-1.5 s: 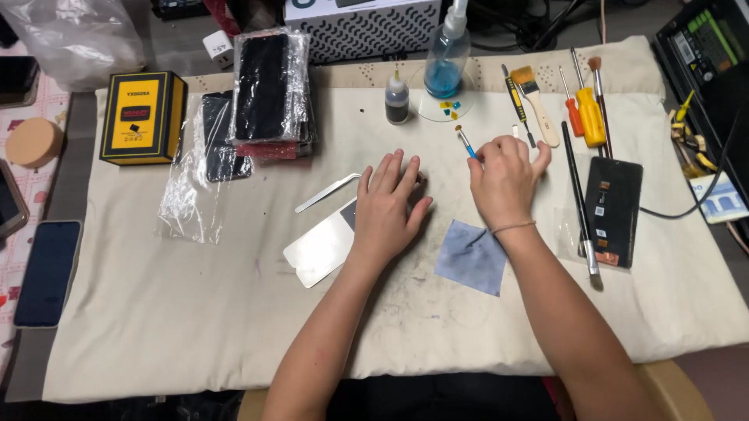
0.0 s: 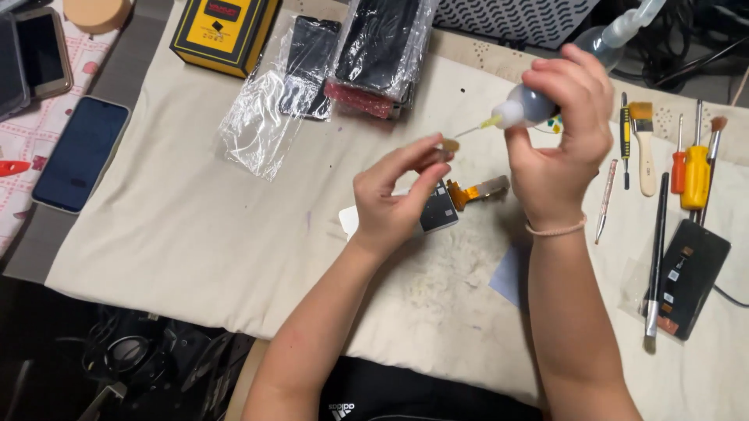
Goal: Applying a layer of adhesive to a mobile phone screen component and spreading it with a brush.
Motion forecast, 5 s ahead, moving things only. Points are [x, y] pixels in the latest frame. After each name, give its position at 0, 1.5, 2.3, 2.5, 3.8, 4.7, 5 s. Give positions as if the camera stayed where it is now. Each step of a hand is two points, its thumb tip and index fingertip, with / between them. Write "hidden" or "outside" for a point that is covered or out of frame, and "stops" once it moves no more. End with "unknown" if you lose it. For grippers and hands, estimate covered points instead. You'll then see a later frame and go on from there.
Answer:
blue-handled brush: [435, 154] [449, 173] [449, 167] [446, 162] [519, 190] stops
needle-tip adhesive bottle: [532, 105] [563, 123] [557, 93] [550, 99] [536, 105] stops
left hand: [446, 166]/[436, 140] [457, 176]/[455, 167] [454, 171]/[450, 164] [450, 166]/[447, 159] [446, 246]/[455, 198] [453, 261]/[464, 205] [451, 261]/[462, 210]
right hand: [518, 100]/[528, 81] [568, 90]/[552, 101] [535, 101]/[568, 85] [540, 98]/[574, 99] [477, 183]/[468, 186] stops

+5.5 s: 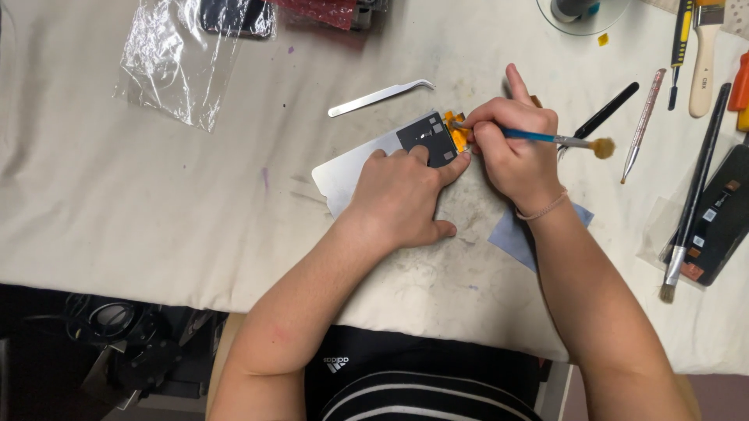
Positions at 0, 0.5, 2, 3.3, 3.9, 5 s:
phone screen panel with flex cable: [384, 161] [385, 160] [379, 183] [365, 178] [356, 184] [403, 173]
blue-handled brush: [535, 137] [550, 129] [554, 96] [639, 47] [616, 64] [489, 141]
left hand: [458, 232]/[467, 156] [455, 240]/[464, 169] [457, 190]/[462, 134] [486, 178]/[467, 131] [453, 167]/[457, 130] [416, 191]/[409, 120]
right hand: [489, 122]/[467, 133] [507, 123]/[484, 136] [485, 108]/[490, 115] [554, 57]/[549, 69] [535, 76]/[522, 106] [435, 126]/[437, 128]

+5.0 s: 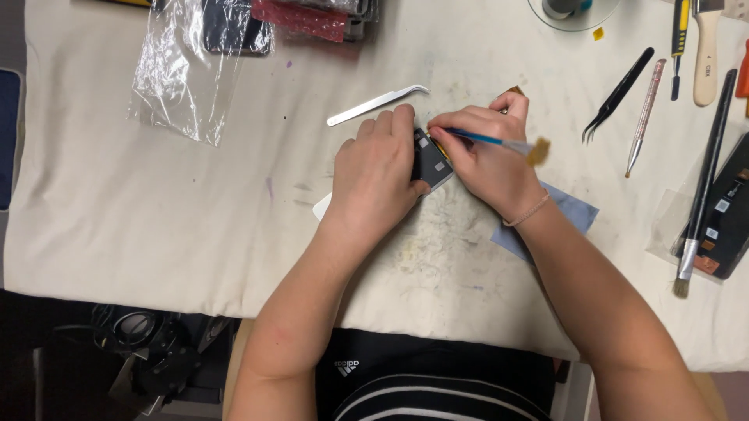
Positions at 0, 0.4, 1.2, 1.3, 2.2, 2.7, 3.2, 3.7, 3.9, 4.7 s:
phone screen panel with flex cable: [404, 175] [404, 175] [432, 141] [432, 142] [431, 139] [433, 140] [430, 141] [424, 143] stops
blue-handled brush: [486, 139] [487, 111] [543, 140] [548, 132] [538, 54] [549, 74] [544, 62] [519, 93] [524, 82] [479, 114]
left hand: [416, 192]/[405, 123] [422, 208]/[407, 120] [427, 138]/[445, 67] [419, 140]/[457, 101] [416, 153]/[433, 144] [427, 148]/[441, 144] [404, 157]/[439, 135] [402, 164]/[437, 119] [395, 165]/[421, 121] [402, 162]/[402, 114]
right hand: [431, 128]/[433, 129] [464, 117]/[459, 121] [498, 98]/[486, 97] [499, 90]/[482, 84] [475, 72]/[470, 90] [487, 86]/[476, 101] [493, 87]/[486, 109] [458, 108]/[458, 123] [471, 97]/[470, 119] [426, 129]/[427, 140]

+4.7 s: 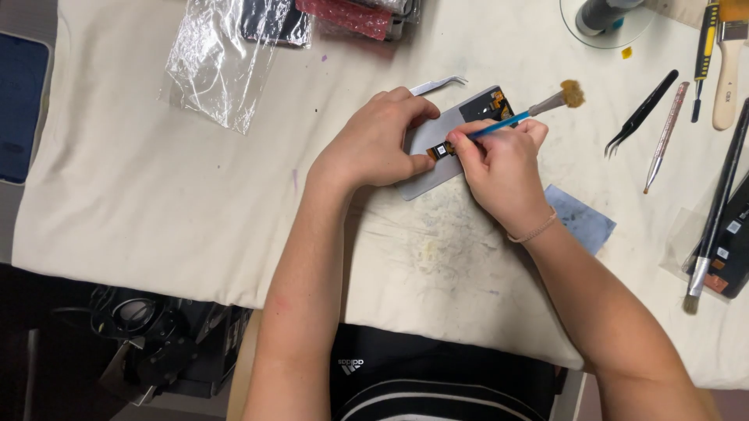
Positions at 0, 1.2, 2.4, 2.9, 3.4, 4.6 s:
blue-handled brush: [509, 122] [500, 138] [566, 87] [511, 131] [546, 98] [518, 126]
left hand: [431, 164]/[433, 116] [418, 162]/[429, 119] [416, 164]/[430, 120] [414, 164]/[430, 120] [408, 155]/[433, 120] [411, 156]/[432, 121]
right hand: [455, 133]/[454, 144] [434, 149]/[436, 150] [503, 108]/[499, 119] [446, 143]/[447, 144] [487, 122]/[512, 166] [457, 138]/[446, 144]

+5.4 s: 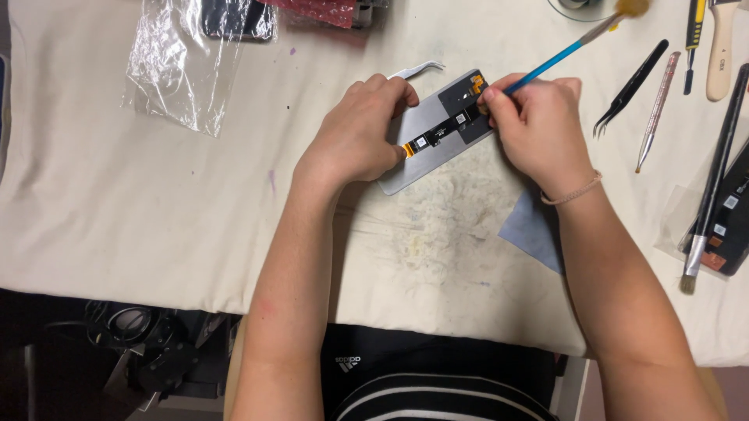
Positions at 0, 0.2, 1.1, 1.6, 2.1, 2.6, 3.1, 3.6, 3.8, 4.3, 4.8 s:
phone screen panel with flex cable: [434, 132] [433, 132] [434, 133] [434, 135] [437, 137] [440, 136] [442, 134] [435, 135] [435, 134] [463, 159] [484, 152]
blue-handled brush: [552, 61] [527, 86] [574, 57] [557, 50] [554, 44] [571, 62] [571, 79] [563, 104] [546, 143] [533, 110] [602, 44]
needle-tip adhesive bottle: [573, 2] [573, 2] [573, 2] [573, 2] [573, 2] [573, 2] [573, 2] [573, 2] [573, 2] [573, 2] outside
left hand: [391, 152]/[410, 111] [387, 150]/[411, 111] [388, 153]/[412, 111] [379, 142]/[439, 98] [388, 144]/[441, 119] [393, 143]/[442, 118] [394, 154]/[433, 123] [398, 137]/[429, 118] [409, 144]/[429, 116] [441, 193]/[450, 141] [477, 198]/[465, 83]
right hand: [493, 91]/[492, 127] [469, 112]/[490, 154] [505, 80]/[494, 112] [492, 80]/[480, 110] [494, 63]/[482, 90] [506, 75]/[501, 108] [506, 90]/[496, 110] [508, 94]/[499, 94] [512, 90]/[495, 87] [502, 62]/[523, 66] outside

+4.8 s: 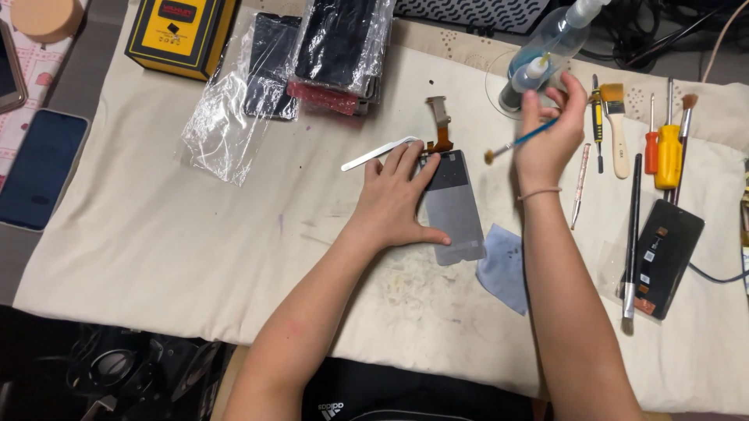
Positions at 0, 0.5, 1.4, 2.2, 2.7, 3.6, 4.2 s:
phone screen panel with flex cable: [453, 207] [451, 184] stops
blue-handled brush: [532, 133] [537, 160] [536, 183] [564, 179] [581, 179] [607, 185] [578, 143]
needle-tip adhesive bottle: [525, 82] [506, 115] [493, 164] [518, 163] [531, 166] [547, 178] [560, 131]
left hand: [450, 244]/[436, 156] [455, 216]/[416, 139] [443, 216]/[408, 142] [443, 226]/[410, 137] stops
right hand: [533, 92]/[563, 74] [501, 129]/[530, 108] [492, 162]/[502, 143] [521, 166]/[519, 152] [534, 170]/[530, 153] [553, 183]/[541, 166] [554, 137]/[599, 109]

